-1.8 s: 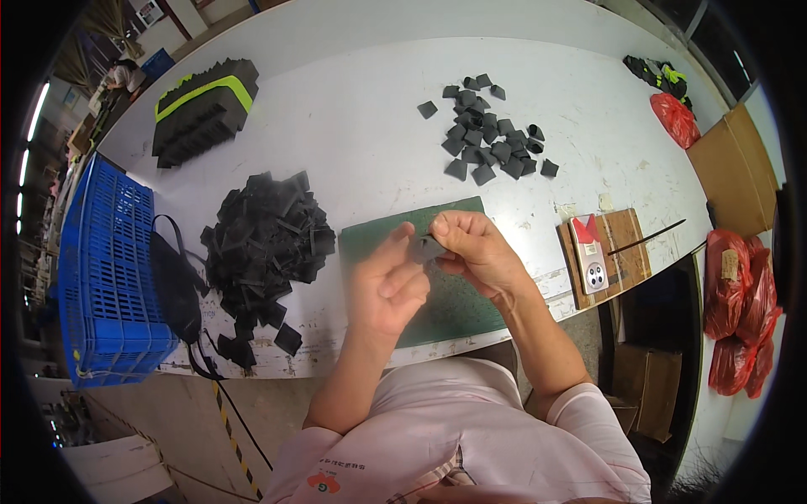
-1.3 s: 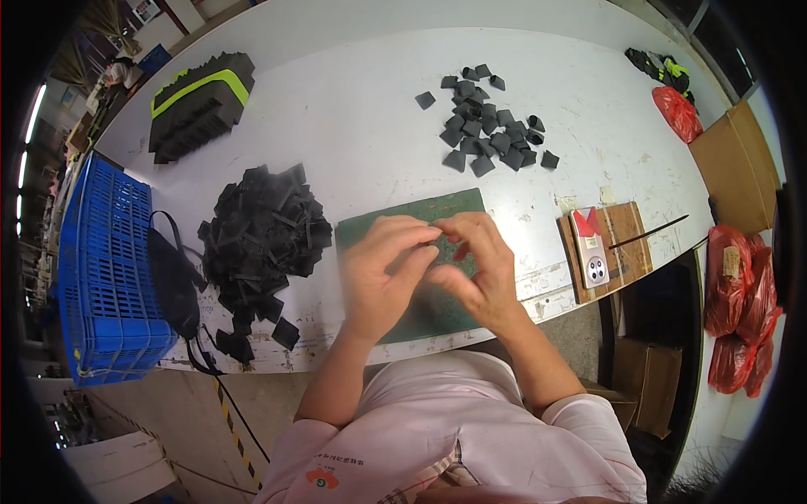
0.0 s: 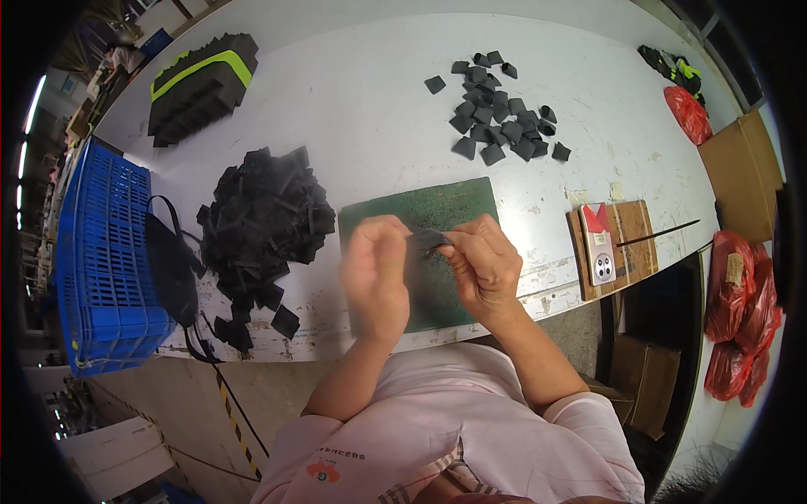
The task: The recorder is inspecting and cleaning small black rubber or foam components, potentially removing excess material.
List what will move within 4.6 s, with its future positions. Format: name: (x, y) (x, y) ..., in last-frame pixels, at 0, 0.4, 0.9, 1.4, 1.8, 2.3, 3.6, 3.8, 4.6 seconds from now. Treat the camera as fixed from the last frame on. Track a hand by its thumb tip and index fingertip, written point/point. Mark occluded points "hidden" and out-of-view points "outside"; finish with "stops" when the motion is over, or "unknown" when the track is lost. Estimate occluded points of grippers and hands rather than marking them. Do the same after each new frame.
small black fabric pocket: (427, 239) (429, 236) (457, 222) (505, 121) hidden hidden hidden hidden hidden
small black fabric pocket: (285, 323) (285, 323) (285, 323) (285, 323) (391, 297) (412, 292) (437, 239) (454, 231) (456, 234)
left hand: (395, 236)/(400, 233) (398, 232)/(404, 229) (423, 238)/(425, 233) (286, 330)/(273, 329) (384, 306)/(377, 306) (396, 298)/(393, 293) (420, 238)/(414, 216) (433, 240)/(433, 207) (419, 236)/(424, 230)
right hand: (441, 246)/(446, 236) (447, 243)/(448, 234) (463, 230)/(459, 222) (522, 224)/(499, 231) (398, 279)/(393, 285) (420, 284)/(432, 271) (443, 224)/(443, 235) (447, 252)/(461, 225) (449, 242)/(456, 237)

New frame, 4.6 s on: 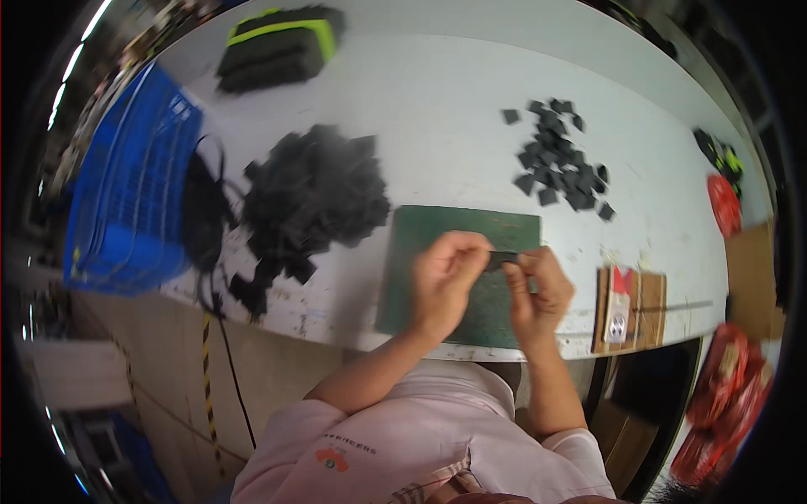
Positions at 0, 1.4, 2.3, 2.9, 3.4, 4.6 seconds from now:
small black fabric pocket: (502, 260) (618, 189) stops
small black fabric pocket: hidden (471, 295) (495, 282) (504, 263) (506, 252) (501, 257)
left hand: (481, 251)/(485, 247) (462, 293)/(463, 291) (467, 271)/(471, 254) (496, 253)/(497, 218) (496, 250)/(505, 241) (480, 249)/(483, 251)
right hand: (505, 264)/(513, 261) (474, 285)/(469, 291) (510, 277)/(506, 298) (515, 264)/(525, 252) (495, 261)/(510, 259) (508, 261)/(516, 261)

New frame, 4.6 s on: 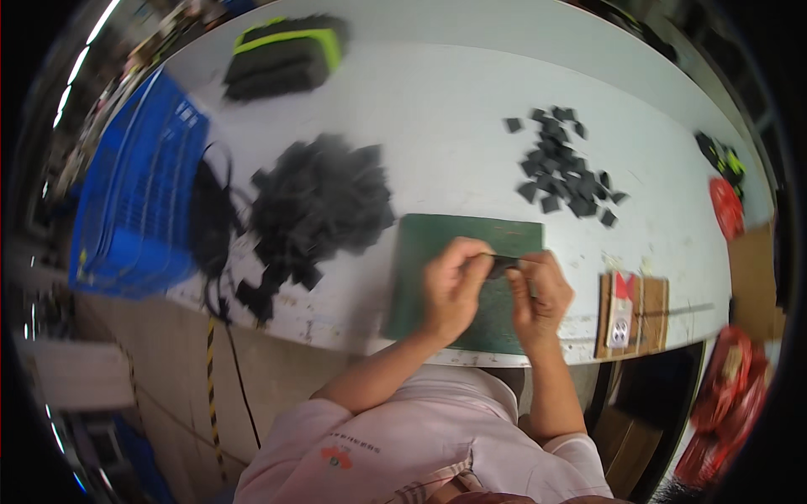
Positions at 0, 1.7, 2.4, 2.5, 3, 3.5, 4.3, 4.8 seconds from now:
small black fabric pocket: hidden (438, 278) (456, 289) (462, 290) (472, 316) (486, 322) (479, 306) (485, 301)
small black fabric pocket: hidden hidden (447, 285) (445, 267) (442, 230) stops
left hand: (484, 257)/(486, 259) (425, 288)/(423, 279) (447, 308)/(434, 306) (444, 296)/(433, 283) (469, 314)/(470, 292) (469, 302)/(478, 303) (478, 308)/(475, 306) (474, 301)/(476, 288)
right hand: (510, 268)/(518, 269) (463, 315)/(465, 315) (468, 299)/(469, 306) (470, 303)/(473, 308) (475, 323)/(477, 311) (491, 312)/(494, 292) (477, 312)/(485, 305) (497, 297)/(494, 299)

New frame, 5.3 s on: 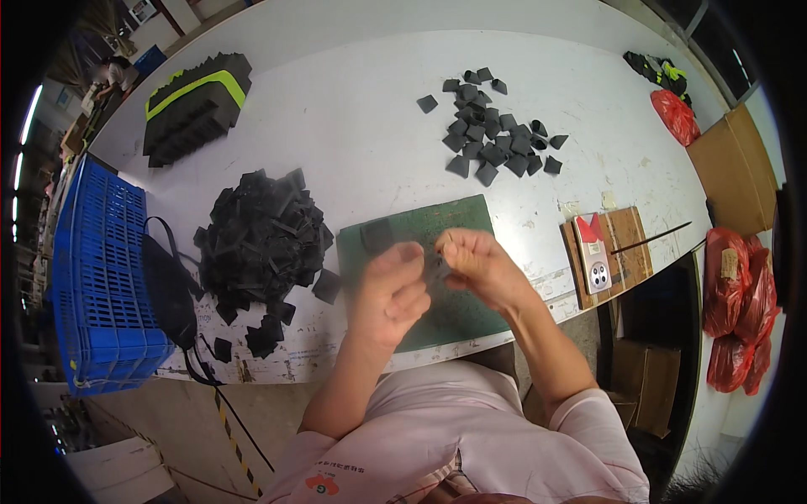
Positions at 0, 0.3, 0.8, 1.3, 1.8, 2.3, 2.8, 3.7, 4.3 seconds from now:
small black fabric pocket: (434, 267) (439, 263) (442, 256) (423, 252) (428, 258) hidden hidden hidden hidden
small black fabric pocket: (377, 236) (377, 236) (377, 236) (378, 238) (379, 240) (380, 241) (438, 303) (458, 268) (421, 265)
left hand: (410, 263)/(420, 245) (424, 259)/(420, 219) (426, 251)/(435, 246) (390, 252)/(401, 240) (403, 256)/(407, 251) (372, 239)/(365, 228) (413, 299)/(424, 293) (418, 284)/(415, 271) (414, 277)/(409, 275)
right hand: (442, 241)/(445, 265) (457, 259)/(467, 235) (432, 265)/(448, 260) (436, 271)/(449, 258) (439, 263)/(451, 258) (434, 300)/(434, 302) (440, 288)/(434, 291) (472, 271)/(472, 271) (436, 287)/(442, 277)

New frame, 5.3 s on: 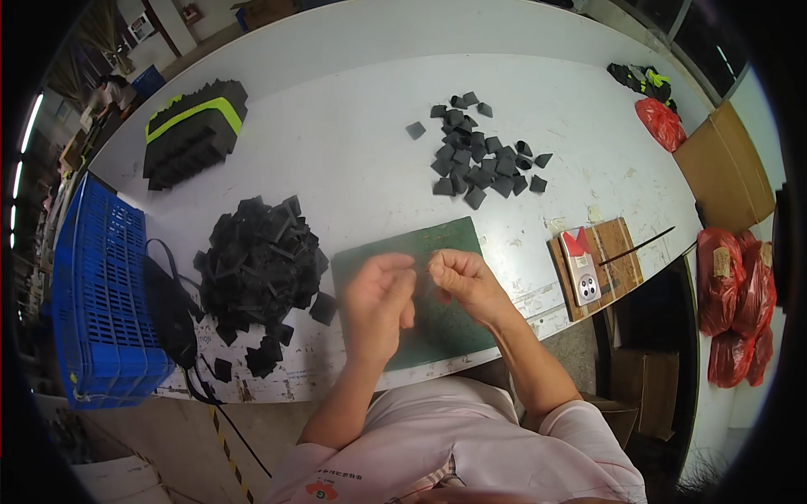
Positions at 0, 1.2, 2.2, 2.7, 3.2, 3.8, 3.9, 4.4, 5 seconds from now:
small black fabric pocket: (323, 309) (323, 309) (322, 304) (381, 309) (398, 310) (415, 317) (415, 316) (428, 287) (411, 278)
left hand: (408, 277)/(409, 261) (403, 284)/(409, 270) (335, 304)/(315, 293) (375, 316)/(376, 310) (393, 311)/(392, 311) (410, 331)/(409, 309) (407, 317)/(404, 303) (407, 285)/(413, 269) (386, 283)/(391, 269)
right hand: (434, 268)/(438, 285) (439, 285)/(442, 270) (504, 213)/(490, 225) (379, 328)/(387, 320) (408, 328)/(414, 320) (429, 309)/(433, 309) (429, 314)/(430, 310) (440, 270)/(435, 282) (420, 292)/(432, 275)

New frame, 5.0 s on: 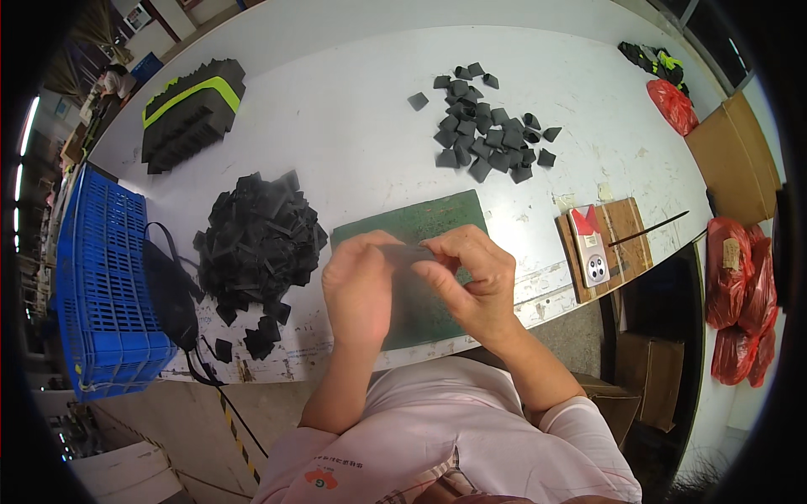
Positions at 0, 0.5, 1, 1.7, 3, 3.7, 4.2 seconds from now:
small black fabric pocket: (406, 255) (415, 257) (424, 252) (455, 119) hidden hidden hidden
small black fabric pocket: hidden hidden hidden hidden (379, 284) (413, 306) (426, 317)
small bunch of black fabric pieces: (262, 338) (262, 338) (262, 338) (262, 338) (350, 277) (357, 281) (357, 281)
left hand: (381, 259)/(386, 244) (400, 261)/(403, 246) (428, 255)/(427, 245) (309, 306)/(291, 295) (372, 298)/(350, 278) (399, 332)/(400, 323) (412, 315)/(414, 315)
right hand: (417, 269)/(430, 250) (434, 262)/(443, 253) (439, 257)/(445, 250) (507, 168)/(491, 169) (449, 293)/(445, 304) (416, 288)/(411, 293) (419, 309)/(422, 292)

